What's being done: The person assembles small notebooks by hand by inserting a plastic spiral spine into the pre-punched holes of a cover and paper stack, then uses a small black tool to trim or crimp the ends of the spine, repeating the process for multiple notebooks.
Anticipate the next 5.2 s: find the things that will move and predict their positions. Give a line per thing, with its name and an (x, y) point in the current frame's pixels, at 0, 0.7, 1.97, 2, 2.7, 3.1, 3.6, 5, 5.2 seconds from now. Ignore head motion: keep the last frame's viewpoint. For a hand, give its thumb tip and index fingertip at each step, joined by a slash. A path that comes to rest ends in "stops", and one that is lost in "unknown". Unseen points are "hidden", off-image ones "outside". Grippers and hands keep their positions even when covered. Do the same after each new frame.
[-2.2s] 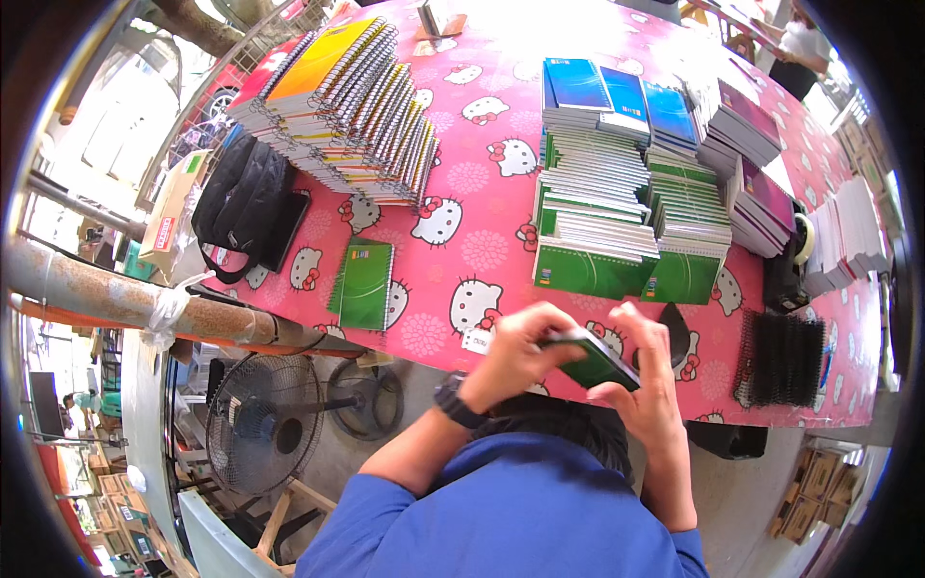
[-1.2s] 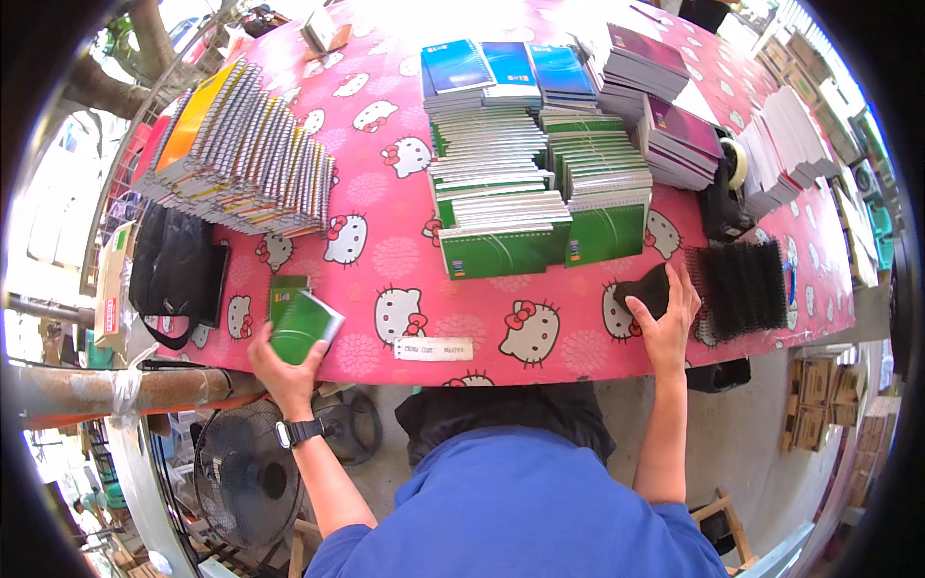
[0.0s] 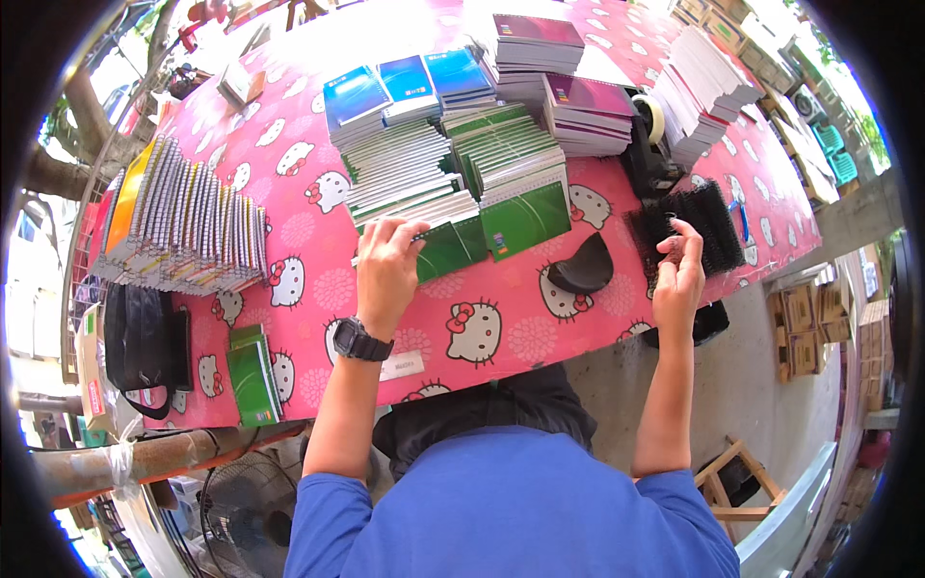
small green notebook: (419, 251) (457, 306) (468, 322) (463, 322) (458, 330) (456, 325) (461, 334) (478, 333) (471, 339)
black rubber pad tool: (582, 267) (582, 267) (576, 268) (573, 271) (516, 307) (495, 326) (479, 307) (523, 290) (523, 290)
black spiral coil: (673, 238) (542, 300) (530, 344) (524, 344) (516, 348) (509, 347) (487, 343) (477, 315) (469, 323)
left hand: (417, 242)/(423, 226) (490, 317)/(499, 300) (503, 336)/(499, 315) (499, 334)/(494, 314) (491, 348)/(474, 304) (470, 336)/(442, 314) (477, 343)/(448, 320) (466, 322)/(460, 309) (464, 327)/(458, 316)
right hand: (668, 258)/(672, 224) (527, 310)/(519, 290) (564, 292)/(577, 253) (563, 293)/(572, 258) (519, 313)/(516, 295) (518, 333)/(498, 320) (494, 309)/(485, 299) (478, 320)/(470, 292) (460, 334)/(474, 311)

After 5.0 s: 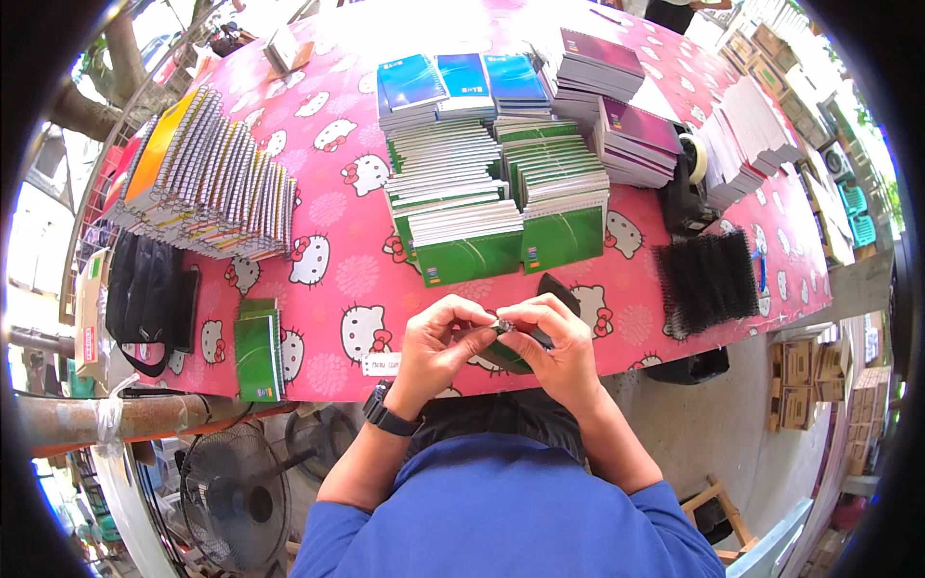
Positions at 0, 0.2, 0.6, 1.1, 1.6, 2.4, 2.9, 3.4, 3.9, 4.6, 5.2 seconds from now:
small green notebook: (506, 348) (500, 353) (468, 368) (271, 362) (281, 359) (273, 346) (271, 334) (265, 345) stops
small green notebook: hidden hidden hidden hidden hidden hidden hidden (468, 256) (468, 256) (475, 311) (476, 313)
black spiral coil: (509, 331) (502, 336) (461, 344) (291, 358) (303, 358) (288, 352) (288, 334) (283, 346) stops
left hand: (490, 334)/(486, 320) (487, 338)/(484, 326) (477, 341)/(471, 329) (272, 324)/(256, 304) (297, 344)/(250, 317) (253, 324)/(239, 311) (253, 308)/(239, 309) (289, 361)/(240, 310) (470, 264)/(464, 229) (482, 313)/(500, 299) (486, 325)/(512, 310)
right hand: (504, 334)/(502, 305) (484, 345)/(501, 324) (474, 336)/(477, 327) (556, 308)/(574, 270) (566, 310)/(577, 287) (567, 310)/(580, 292) (577, 303)/(586, 290) (614, 285)/(622, 271) (630, 291)/(636, 277) (642, 275)/(659, 266) (652, 270)/(660, 260)

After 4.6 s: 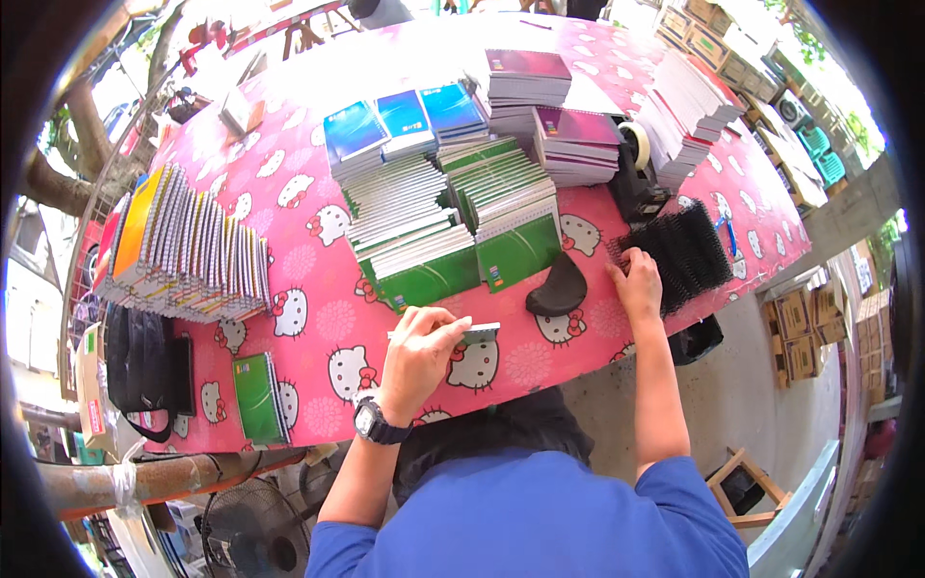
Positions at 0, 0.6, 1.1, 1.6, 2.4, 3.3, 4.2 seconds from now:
small green notebook: (448, 335) (449, 336) (446, 341) (447, 342) (451, 350) (445, 367) (448, 359)
black rubber pad tool: (558, 289) (558, 289) (558, 289) (558, 289) (551, 294) (527, 335) (496, 342)
black spiral coil: hidden (629, 262) (539, 327) (517, 333) (524, 352) (516, 384) (510, 380)
left hand: (454, 336)/(468, 320) (461, 347)/(482, 327) (469, 343)/(471, 331) (465, 348)/(476, 336) (511, 362)/(503, 344) (488, 387)/(486, 366) (463, 361)/(455, 352)
right hand: (609, 268)/(624, 256) (616, 261)/(623, 250) (525, 337)/(515, 318) (507, 343)/(500, 330) (537, 314)/(555, 263) (540, 355)/(512, 330) (510, 364)/(487, 346)

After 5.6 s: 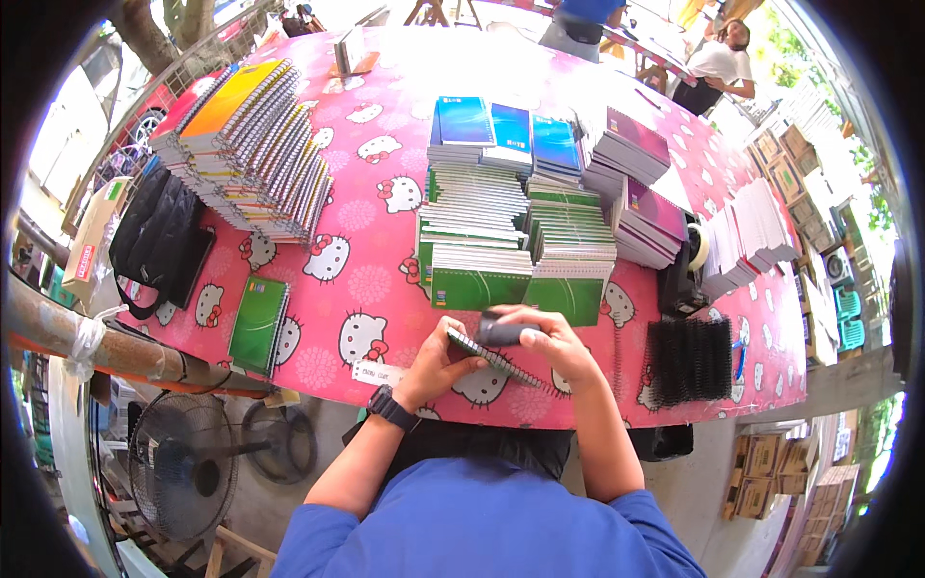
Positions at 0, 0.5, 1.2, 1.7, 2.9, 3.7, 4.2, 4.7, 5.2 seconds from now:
small green notebook: (484, 354) (508, 368) (502, 376) (485, 382) (252, 318) stops
small green notebook: hidden hidden (478, 288) (478, 288) (478, 288) (473, 357) stops
black rubber pad tool: (504, 329) (575, 357) (585, 348) stops
black spiral coil: (502, 363) (520, 360) (513, 374) (489, 380) (272, 318) (278, 326) stops
black spiral coil: hidden hidden hidden hidden hidden hidden (632, 348) (553, 362) (550, 368)
left hand: (483, 361)/(465, 337) (487, 359)/(479, 349) (490, 379)/(491, 364) (487, 383)/(483, 370) (279, 327)/(263, 301) (463, 361)/(445, 326) (474, 364)/(492, 355) (492, 364)/(507, 354) (491, 367)/(502, 359)
right hand: (514, 338)/(498, 328) (576, 362)/(596, 337) (495, 385)/(508, 361) (485, 388)/(498, 373) (508, 292)/(510, 273) (497, 346)/(512, 333) (632, 336)/(638, 330) (537, 367)/(538, 350) (538, 376)/(535, 363)

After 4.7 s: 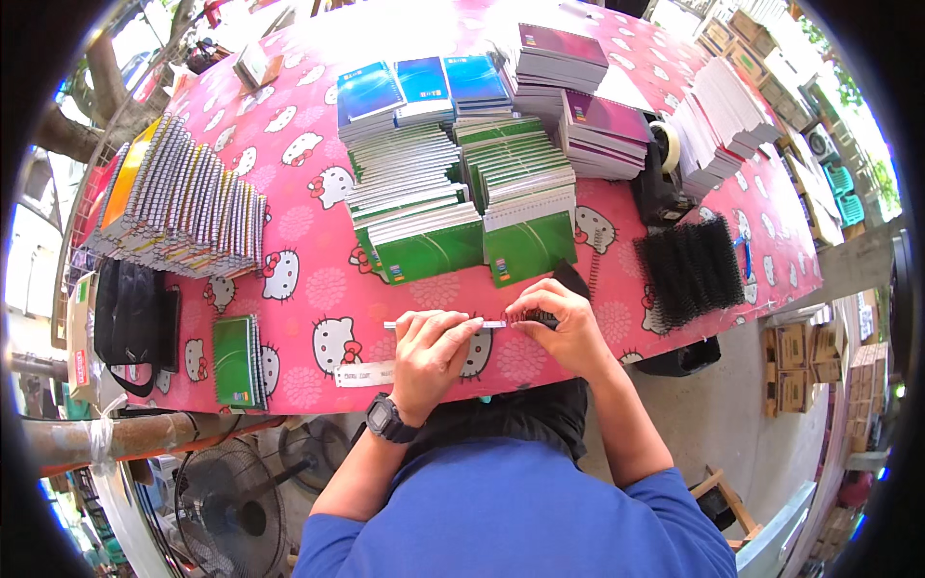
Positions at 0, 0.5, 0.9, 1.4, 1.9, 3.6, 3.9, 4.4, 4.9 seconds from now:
small green notebook: (444, 325) (442, 329) (441, 330) (443, 335) (440, 340) (443, 348) (441, 348) (466, 338) (471, 331)
black rubber pad tool: (568, 283) (568, 283) (568, 283) (568, 283) (549, 302) (491, 353) (466, 349) (504, 314) (505, 310)
black spiral coil: (532, 316) (530, 323) (524, 330) (523, 338) (514, 360) (513, 374) (501, 371) (471, 333) (478, 319)
left hand: (466, 335)/(478, 322) (466, 339)/(474, 329) (466, 339)/(475, 331) (498, 347)/(491, 331) (499, 359)/(489, 344) (455, 356)/(427, 334) (448, 354)/(426, 333) (449, 341)/(428, 321) (447, 327)/(433, 307)
right hand: (517, 325)/(510, 308) (522, 334)/(512, 322) (518, 338)/(505, 326) (523, 324)/(510, 290) (535, 327)/(550, 283) (487, 352)/(477, 334) (477, 350)/(464, 335) (506, 319)/(508, 302) (482, 337)/(479, 296)

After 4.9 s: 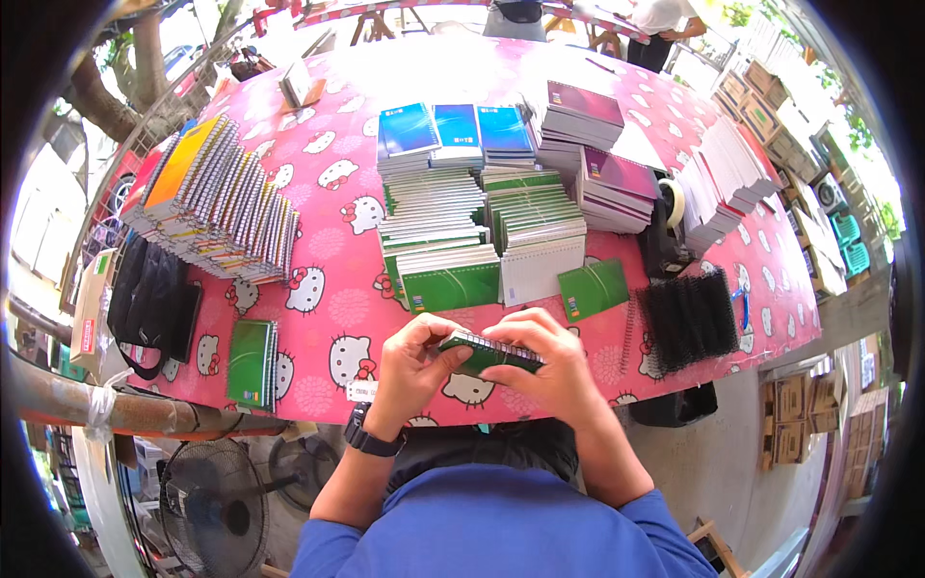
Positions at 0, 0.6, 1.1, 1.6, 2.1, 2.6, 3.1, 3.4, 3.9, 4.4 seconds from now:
small green notebook: (488, 355) (474, 367) (480, 375) (472, 379) (268, 378) (255, 357) stops
small green notebook: (452, 288) (452, 288) (452, 288) (452, 288) (452, 288) (452, 288) (450, 278) (454, 321) (450, 349) (453, 349)
black spiral coil: (496, 345) (486, 361) (496, 373) (482, 374) (272, 366) stops
black spiral coil: (629, 335) (629, 335) (629, 335) (629, 335) (629, 335) (629, 335) (629, 335) (633, 323) (553, 342) (507, 338)
left hand: (464, 353)/(454, 333) (477, 369)/(469, 353) (475, 376)/(468, 364) (467, 378)/(455, 369) (220, 329)/(231, 327) (275, 301)/(274, 304) (446, 273)/(452, 254) (440, 324)/(446, 310) (446, 357)/(460, 342) (446, 362)/(462, 342)
right hand: (496, 363)/(498, 326) (474, 379)/(482, 342) (469, 378)/(484, 361) (461, 384)/(469, 365) (491, 360)/(502, 311) (543, 350)/(545, 333) (566, 352)/(567, 341) (626, 319)/(634, 311) (554, 342)/(551, 320) (502, 344)/(502, 323)

